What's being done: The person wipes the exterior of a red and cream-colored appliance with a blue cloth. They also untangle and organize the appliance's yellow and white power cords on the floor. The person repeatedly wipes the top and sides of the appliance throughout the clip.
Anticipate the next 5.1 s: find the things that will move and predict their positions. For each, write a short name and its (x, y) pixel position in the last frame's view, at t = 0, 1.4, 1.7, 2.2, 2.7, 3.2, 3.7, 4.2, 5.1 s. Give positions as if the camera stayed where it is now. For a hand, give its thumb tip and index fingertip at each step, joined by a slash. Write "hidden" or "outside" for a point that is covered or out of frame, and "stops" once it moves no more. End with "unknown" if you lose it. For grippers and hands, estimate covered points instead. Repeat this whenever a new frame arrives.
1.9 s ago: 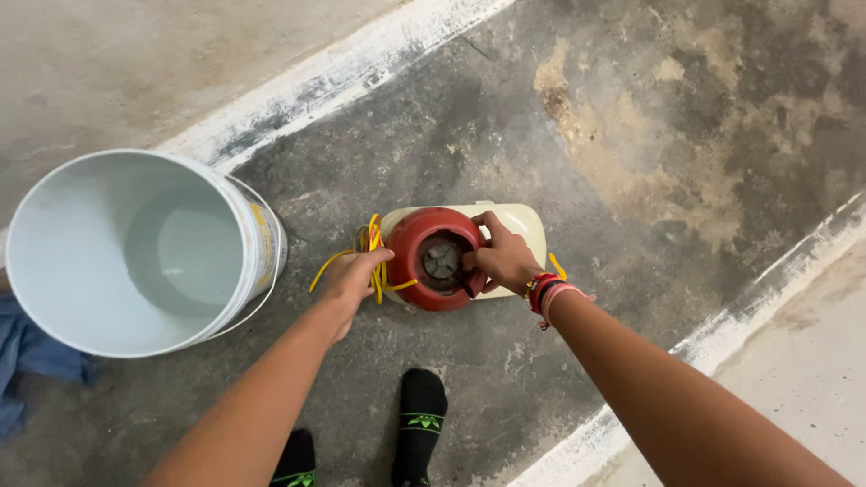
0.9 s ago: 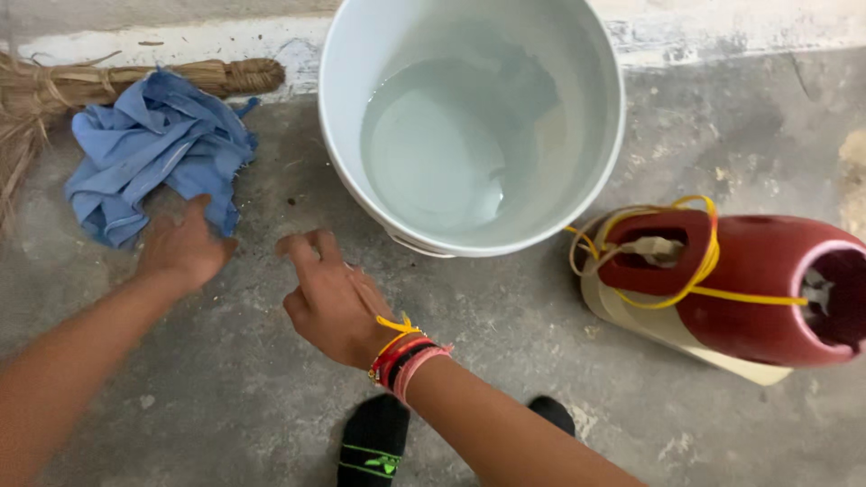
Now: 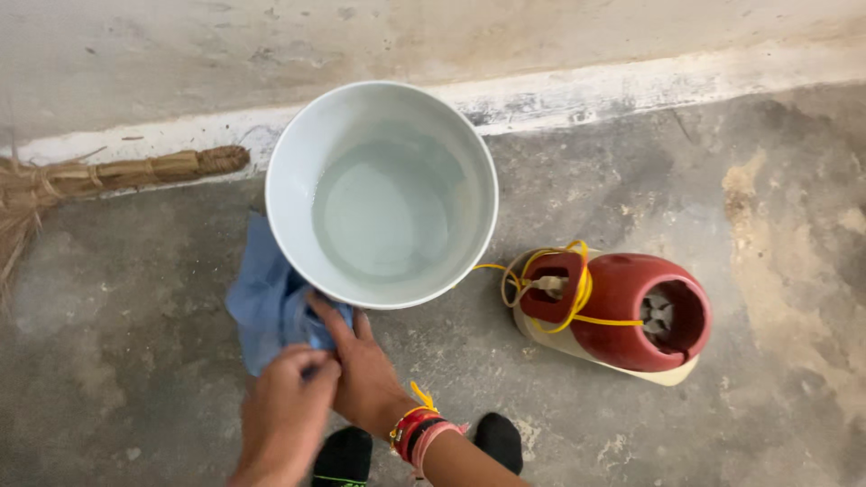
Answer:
blue cloth: (277, 308) (829, 265) (826, 277) (794, 333) (766, 305) (800, 282) (835, 261) (802, 254) (715, 235)
left hand: (335, 360)/(327, 365) (795, 205)/(812, 191) (754, 196)/(717, 181) (829, 286)/(770, 286) (809, 203)/(772, 211) (832, 144)/(789, 161) outside/(850, 132) (830, 168)/outside (674, 175)/(700, 126)
right hand: (315, 382)/(309, 305) (730, 284)/(737, 317) (759, 282)/(748, 305) outside/(844, 280) outside outside outside outside (774, 281)/(765, 277)

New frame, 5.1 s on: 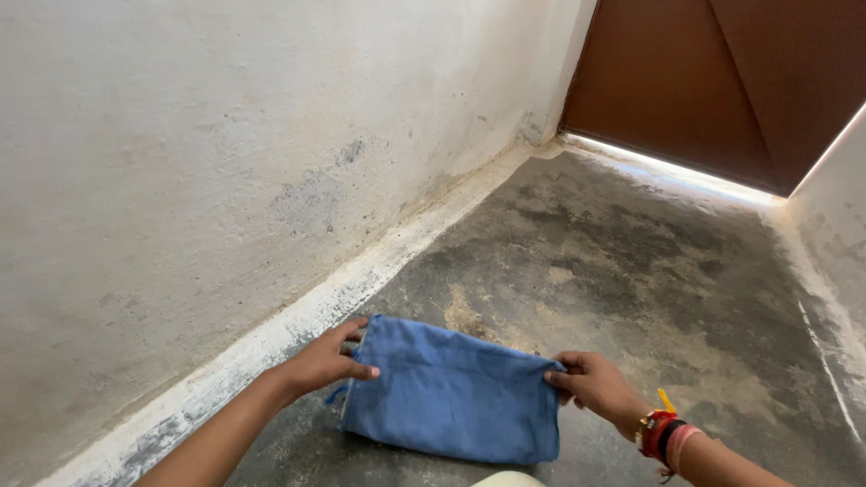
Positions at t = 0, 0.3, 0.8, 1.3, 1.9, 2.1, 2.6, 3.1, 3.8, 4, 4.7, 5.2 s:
red and cream mixer grinder base: (507, 480) (507, 480) (507, 480) (507, 480) (507, 480) outside outside outside stops
blue cloth: (453, 392) (448, 396) (445, 382) (526, 347) outside outside outside outside outside outside outside (502, 447)
left hand: (376, 376)/(363, 323) (378, 432)/(403, 369) (422, 370)/(414, 383) (513, 347)/(515, 338) outside outside (351, 399)/(412, 387) (421, 410)/(428, 354) (437, 452)/(428, 377) (439, 452)/(430, 380) (441, 454)/(432, 378) (442, 467)/(431, 391)
right hand: (548, 375)/(544, 378) (493, 432)/(489, 381) (472, 380)/(475, 386) (526, 336)/(537, 292) (562, 481)/(535, 412) (561, 484)/(533, 417) (555, 486)/(532, 415) outside/(474, 412) outside outside outside (516, 467)/(486, 424)

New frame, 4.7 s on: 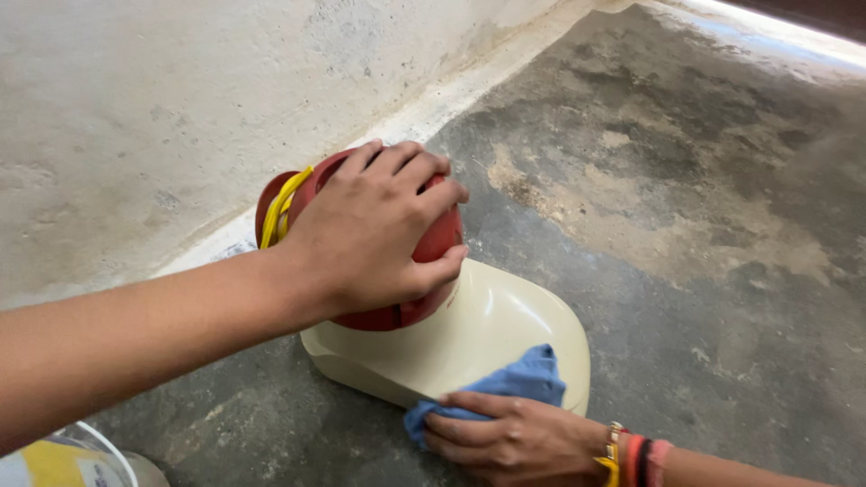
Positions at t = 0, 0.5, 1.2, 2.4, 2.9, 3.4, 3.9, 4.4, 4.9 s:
red and cream mixer grinder base: (417, 311) (417, 311) (417, 311) (417, 311) (417, 311) (417, 311) (417, 311) (419, 327) (465, 328)
blue cloth: (501, 390) (516, 277) (515, 271) (547, 321) (515, 277) (512, 311) (519, 300) stops
left hand: (454, 256)/(448, 190) (455, 266)/(448, 201) (460, 269)/(455, 205) (419, 182)/(377, 186) (422, 177)/(377, 178) (424, 184)/(385, 181) (359, 134)/(330, 85) (308, 159)/(285, 205) (383, 162)/(381, 246)
right hand: (482, 472)/(449, 448) (535, 304)/(508, 267) (512, 281)/(508, 258) (546, 302)/(542, 287) (522, 283)/(522, 272) (497, 351)/(512, 308) (520, 209)/(506, 194) (389, 359)/(416, 210) (483, 337)/(489, 231)

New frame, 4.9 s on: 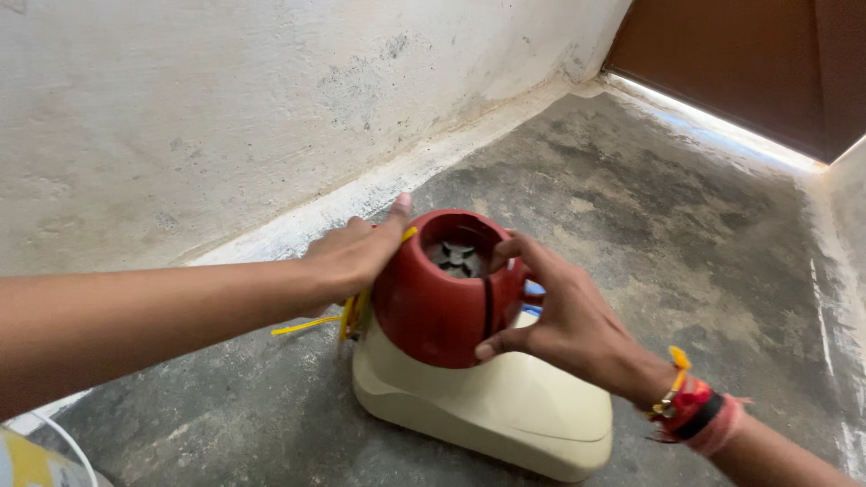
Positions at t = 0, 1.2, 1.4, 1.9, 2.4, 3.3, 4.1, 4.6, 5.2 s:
red and cream mixer grinder base: (460, 352) (529, 360) stops
white power cord with plug: hidden (385, 346) (384, 345) (382, 346) (376, 344) (365, 360) (323, 272) (364, 313) (287, 308)
left hand: (403, 204)/(389, 274) (390, 314)/(391, 307) (390, 312)/(385, 311) (389, 317)/(386, 312) (383, 313)/(381, 310) (351, 305)/(381, 287) (402, 219)/(368, 238) (348, 337)/(289, 391) (399, 385)/(368, 363)
right hand: (478, 358)/(488, 270) (409, 318)/(425, 291) (406, 318)/(418, 290) (407, 314)/(419, 289) (410, 311)/(421, 287) (417, 246)/(422, 250) (448, 203)/(444, 220) (440, 276)/(424, 254) (442, 295)/(450, 283)

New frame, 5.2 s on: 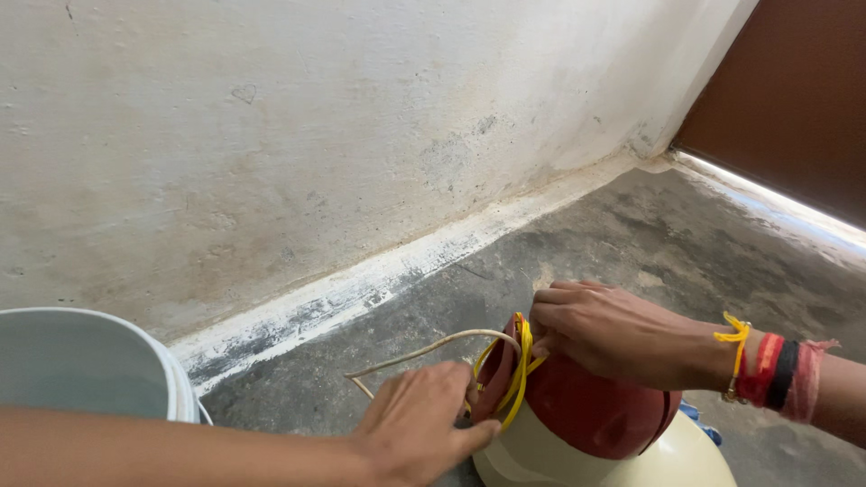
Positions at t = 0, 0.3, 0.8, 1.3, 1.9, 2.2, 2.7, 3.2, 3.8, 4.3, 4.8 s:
yellow wire: (516, 376) (512, 362) (422, 370) (389, 370) (460, 348) (402, 339) (374, 365) (379, 382) (378, 375) (454, 425) (360, 357)
white power cord with plug: (413, 356) (413, 356) (413, 356) (420, 389) (415, 355) stops
left hand: (489, 432)/(458, 408) (516, 398)/(497, 401) (396, 307)/(390, 307) (412, 368)/(413, 380) (492, 252)/(502, 287) (425, 270)/(419, 287) (443, 433)/(457, 407) (454, 451)/(451, 431) (433, 453)/(453, 398) (530, 465)/outside (350, 246)/(341, 256)
right hand: (534, 355)/(538, 343) (527, 372)/(524, 364) (529, 349)/(518, 331) (522, 425)/(487, 401) (512, 266)/(505, 242) (500, 321)/(485, 293) (569, 408)/(533, 383) (562, 414)/(518, 382) (556, 405)/(522, 386) (536, 386)/(509, 364) (532, 377)/(513, 357)

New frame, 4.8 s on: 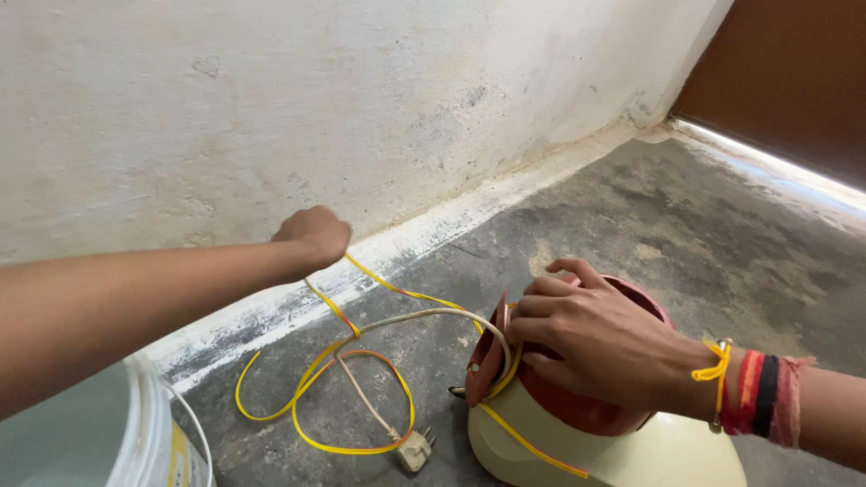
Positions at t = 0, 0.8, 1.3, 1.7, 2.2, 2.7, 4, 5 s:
yellow wire: (352, 345) (419, 362) (389, 383) (339, 375) (327, 347) (356, 404) stops
white power cord with plug: (372, 338) (372, 338) (436, 379) (396, 358) (417, 199) (424, 240) (403, 264) (397, 303)
left hand: (338, 229)/(328, 240) (533, 273)/(522, 333) (427, 311)/(422, 367) (306, 302)/(283, 323) (240, 382)/(274, 362) (400, 340)/(393, 279) (320, 317)/(338, 333) (376, 363)/(385, 360)
right hand: (529, 363)/(508, 342) (523, 256)/(524, 237) (482, 335)/(477, 308) (397, 376)/(419, 343) (497, 232)/(496, 254) (499, 257)/(521, 303) (434, 392)/(443, 397) (362, 325)/(394, 382)

